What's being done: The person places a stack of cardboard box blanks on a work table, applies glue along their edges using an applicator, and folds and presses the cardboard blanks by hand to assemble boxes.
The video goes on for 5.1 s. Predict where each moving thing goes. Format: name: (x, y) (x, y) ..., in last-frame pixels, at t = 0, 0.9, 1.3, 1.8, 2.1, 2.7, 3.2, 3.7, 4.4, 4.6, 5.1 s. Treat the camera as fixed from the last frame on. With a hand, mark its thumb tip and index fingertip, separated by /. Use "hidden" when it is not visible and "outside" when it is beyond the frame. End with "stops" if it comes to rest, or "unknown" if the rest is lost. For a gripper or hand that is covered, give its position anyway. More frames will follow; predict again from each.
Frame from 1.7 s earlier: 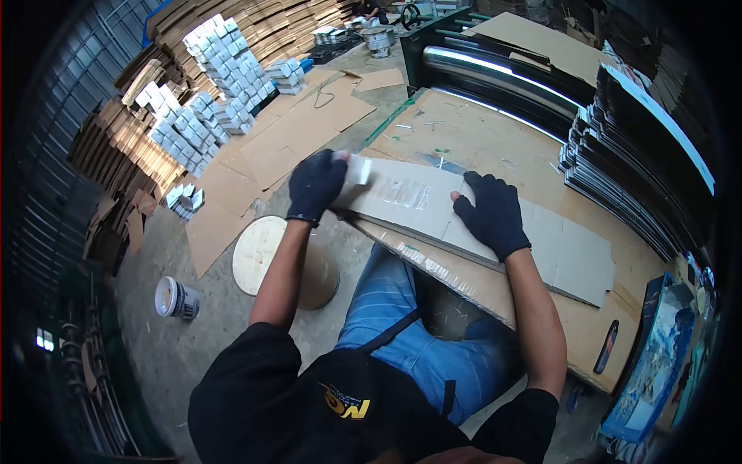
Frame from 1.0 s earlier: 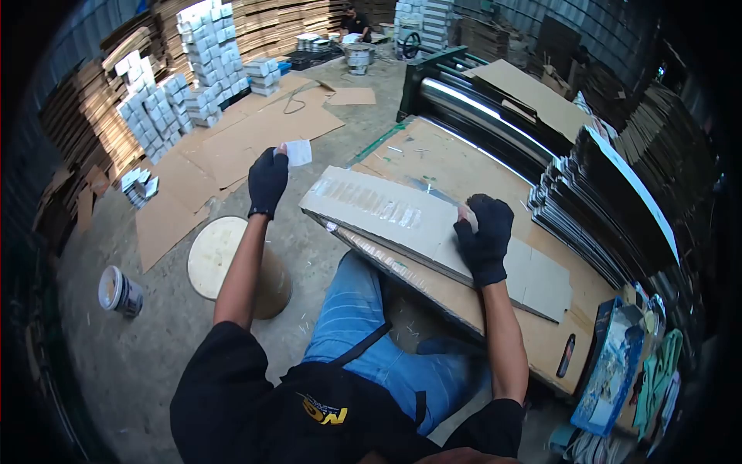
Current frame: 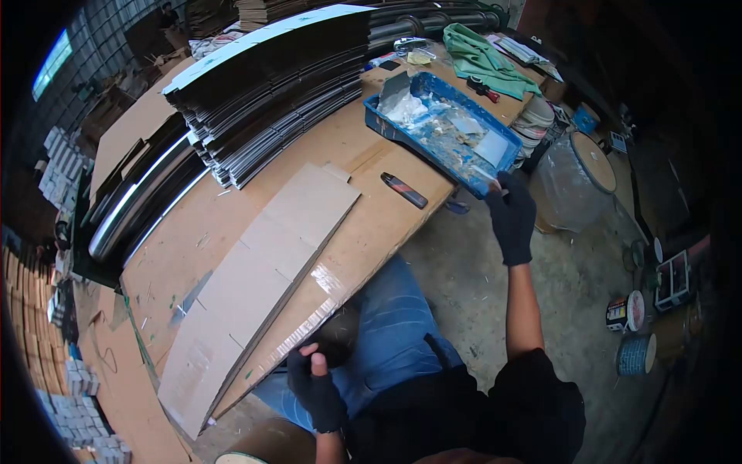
stack of long cardboard box blanks: (255, 282) (255, 282) (255, 282) (255, 282) (255, 282) (245, 258) (222, 258) (214, 246) (206, 259) stops
white and brown cardboard box blank: hidden hidden hidden hidden hidden hidden hidden hidden (251, 241) (279, 300) (280, 314)
left hand: (317, 352)/(314, 348) (266, 383)/(260, 384) (267, 382)/(262, 383) (226, 382)/(250, 359) (223, 382)/(250, 358) (218, 361)/(243, 331) (199, 321)/(221, 315) (209, 316)/(221, 301) (212, 322)/(222, 295) (236, 357)/(239, 344) (289, 356)/(244, 331)
right hand: (491, 188)/(500, 174) (499, 194)/(496, 174) (504, 189)/(503, 177) (492, 199)/(497, 178) (416, 221)/(426, 180) (277, 315)/(246, 286) (251, 279)/(230, 258) (265, 215)/(268, 189) (379, 212)/(375, 196) (387, 234)/(390, 210) (321, 349)/(292, 317)

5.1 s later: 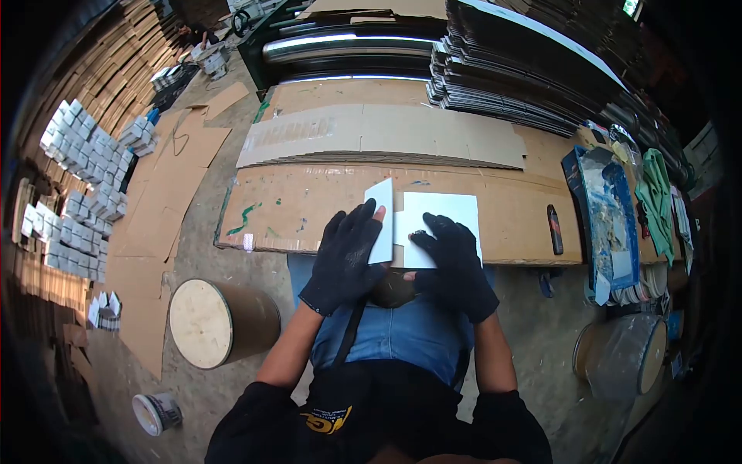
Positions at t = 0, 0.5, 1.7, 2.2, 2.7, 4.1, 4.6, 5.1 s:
white and brown cardboard box blank: (414, 223) (412, 218) (411, 210) (411, 211) (411, 212) (425, 211) hidden hidden
white and brown cardboard box blank: hidden hidden hidden hidden hidden (412, 142) (408, 215) (406, 214)
left hand: (385, 259)/(379, 207) (397, 257)/(386, 204) (394, 242)/(386, 194) (397, 246)/(390, 193) (396, 246)/(389, 193) (399, 249)/(396, 179) (365, 203)/(382, 186) (355, 201)/(367, 185)
right hand: (410, 278)/(417, 234) (423, 262)/(430, 209) (420, 247)/(433, 195) (417, 246)/(433, 199) (416, 246)/(433, 196) (541, 182)/(534, 180) (486, 225)/(506, 174) (419, 266)/(417, 189)

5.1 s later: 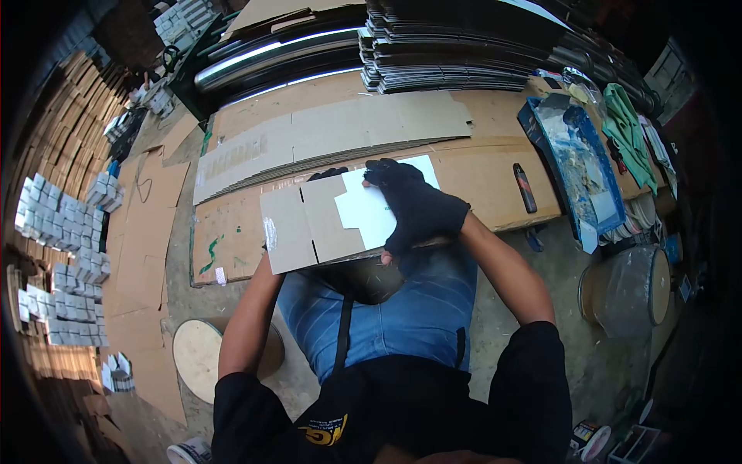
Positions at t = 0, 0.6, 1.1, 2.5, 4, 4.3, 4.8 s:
left hand: (310, 210)/(320, 190) (351, 247)/(336, 193) (325, 256)/(306, 177) (361, 247)/(348, 177) (364, 246)/(348, 177) stops
right hand: (387, 261)/(368, 183) (395, 249)/(377, 172) (393, 251)/(377, 174) (392, 249)/(378, 173) (389, 243)/(377, 174) stops

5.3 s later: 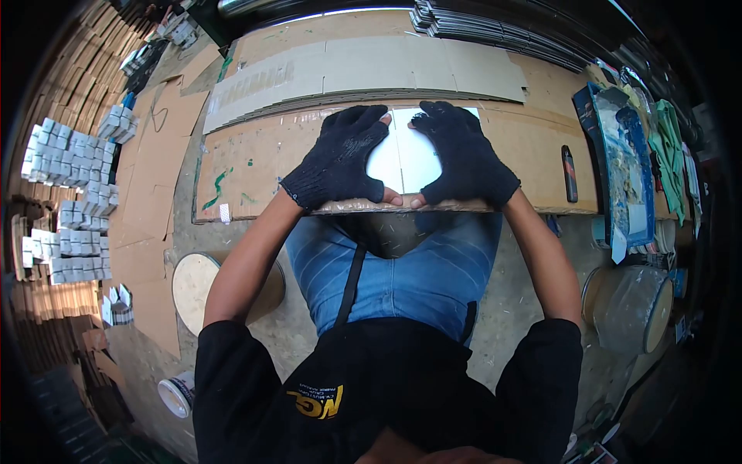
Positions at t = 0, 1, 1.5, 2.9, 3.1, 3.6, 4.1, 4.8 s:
white and brown cardboard box blank: (403, 154) (420, 152) hidden hidden hidden hidden hidden hidden
white and brown cardboard box blank: hidden (392, 69) (415, 145) (392, 157) (392, 156) (403, 158) stops
left hand: (391, 199)/(385, 113) (394, 200)/(381, 115) (394, 197)/(394, 139) (360, 213)/(350, 122) (338, 222)/(334, 127) (390, 207)/(382, 108) stops
right hand: (418, 198)/(417, 121) (546, 110)/(533, 96) (520, 167)/(533, 123) (425, 201)/(419, 133) (426, 198)/(420, 134) (421, 202)/(416, 129) (428, 199)/(415, 126) (430, 195)/(417, 126)

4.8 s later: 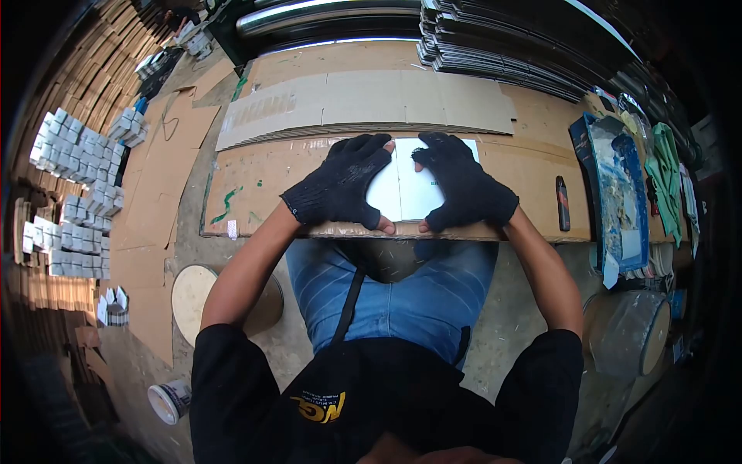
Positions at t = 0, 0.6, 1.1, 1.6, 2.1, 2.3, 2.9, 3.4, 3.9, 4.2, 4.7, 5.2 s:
white and brown cardboard box blank: (403, 183) (404, 184) (404, 184) (405, 183) (412, 182) (412, 182) (435, 219) hidden hidden hidden hidden hidden
white and brown cardboard box blank: hidden hidden hidden hidden hidden (375, 95) (402, 174) (389, 174) (388, 178) (388, 181) (395, 176) (397, 181)
left hand: (388, 230)/(387, 142) (388, 230)/(388, 142) (390, 225)/(387, 141) (392, 227)/(386, 141) (392, 226)/(385, 142) (392, 227)/(384, 142) (393, 230)/(392, 167) (385, 188)/(395, 159) (381, 229)/(378, 165) (347, 228)/(343, 158) (345, 234)/(338, 143) (368, 219)/(364, 138)
right hand: (427, 224)/(418, 158) (420, 223)/(420, 161) (420, 224)/(423, 162) (424, 217)/(429, 156) (493, 123)/(518, 128) (523, 118)/(521, 116) (497, 184)/(514, 141) (414, 226)/(411, 158) stops

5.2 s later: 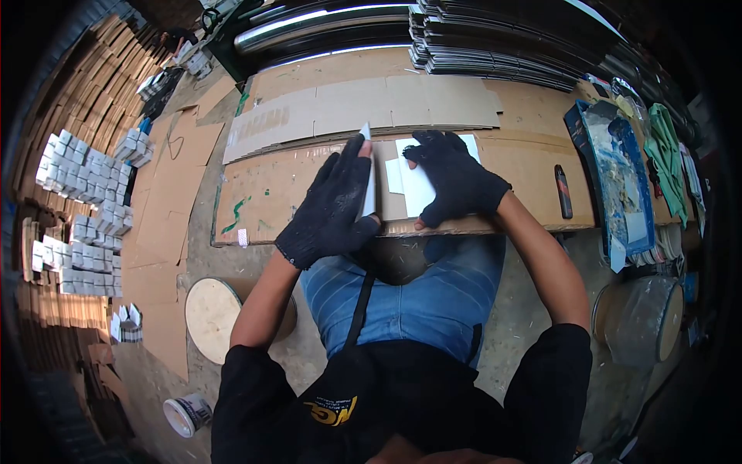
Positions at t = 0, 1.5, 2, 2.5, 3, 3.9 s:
left hand: (372, 219)/(362, 142) (392, 219)/(383, 139) (394, 228)/(382, 142) stops

